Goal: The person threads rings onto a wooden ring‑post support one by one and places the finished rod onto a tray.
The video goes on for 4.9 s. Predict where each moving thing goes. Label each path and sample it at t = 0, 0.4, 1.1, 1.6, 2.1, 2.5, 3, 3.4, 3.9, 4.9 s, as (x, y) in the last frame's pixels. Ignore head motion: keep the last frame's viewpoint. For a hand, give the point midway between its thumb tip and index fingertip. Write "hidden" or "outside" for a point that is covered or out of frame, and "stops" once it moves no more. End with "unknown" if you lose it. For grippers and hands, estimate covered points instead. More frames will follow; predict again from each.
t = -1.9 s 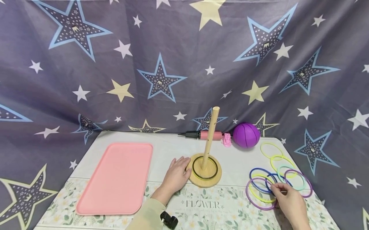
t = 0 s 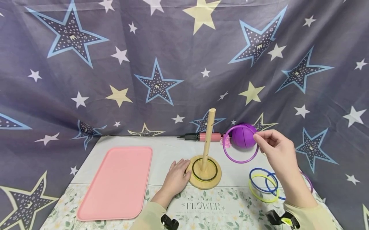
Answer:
purple plastic ring: (240, 144) (234, 136) (222, 122) (216, 120) (212, 125) (210, 133) (209, 144) (208, 153) (207, 159) (205, 167)
right hand: (250, 135) (244, 127) (233, 115) (227, 114) (222, 120) (220, 128) (217, 139) (216, 148) (214, 155) (211, 162)

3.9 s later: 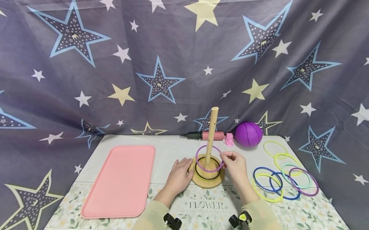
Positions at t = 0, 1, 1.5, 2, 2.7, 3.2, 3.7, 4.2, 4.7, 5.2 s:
purple plastic ring: (209, 158) (208, 166) stops
right hand: (217, 154) (214, 161) (214, 163) (214, 163) (214, 163) (214, 162) (214, 162) (220, 160) (236, 157) (255, 158)

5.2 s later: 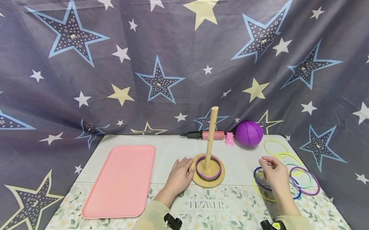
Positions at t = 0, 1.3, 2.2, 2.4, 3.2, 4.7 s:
blue plastic ring: (268, 179) (269, 179) (267, 182) (267, 181) (268, 177) (260, 152)
right hand: (256, 158) (276, 168) (271, 172) (271, 172) (273, 169) (266, 144)

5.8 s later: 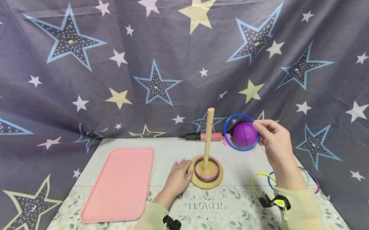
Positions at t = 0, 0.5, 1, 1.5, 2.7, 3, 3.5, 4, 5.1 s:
blue plastic ring: (242, 132) (234, 127) (221, 122) (214, 120) (211, 134) (212, 140) (211, 150) (209, 158) (207, 166)
right hand: (250, 123) (242, 117) (229, 112) (223, 113) (219, 127) (219, 133) (218, 143) (215, 151) (211, 158)

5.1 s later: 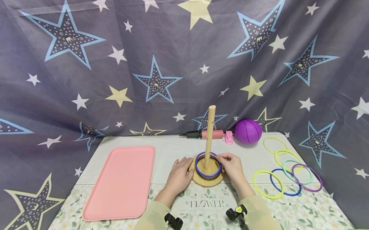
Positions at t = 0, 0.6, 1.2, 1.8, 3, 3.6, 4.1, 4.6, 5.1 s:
right hand: (213, 156) (213, 157) (213, 158) (221, 155) (257, 160) (267, 165) (270, 168) (272, 170) (271, 172)

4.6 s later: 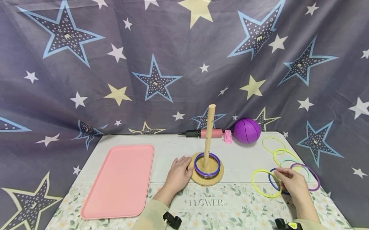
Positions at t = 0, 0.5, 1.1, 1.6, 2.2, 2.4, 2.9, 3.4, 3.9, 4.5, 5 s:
yellow plastic ring: (266, 183) (266, 183) (265, 183) (265, 183) (264, 180) (264, 176) (265, 159) (259, 144) (253, 137) (238, 123) (224, 117)
right hand: (270, 170) (269, 171) (268, 173) (267, 174) (268, 171) (268, 168) (271, 151) (265, 136) (261, 128) (247, 114) (233, 108)

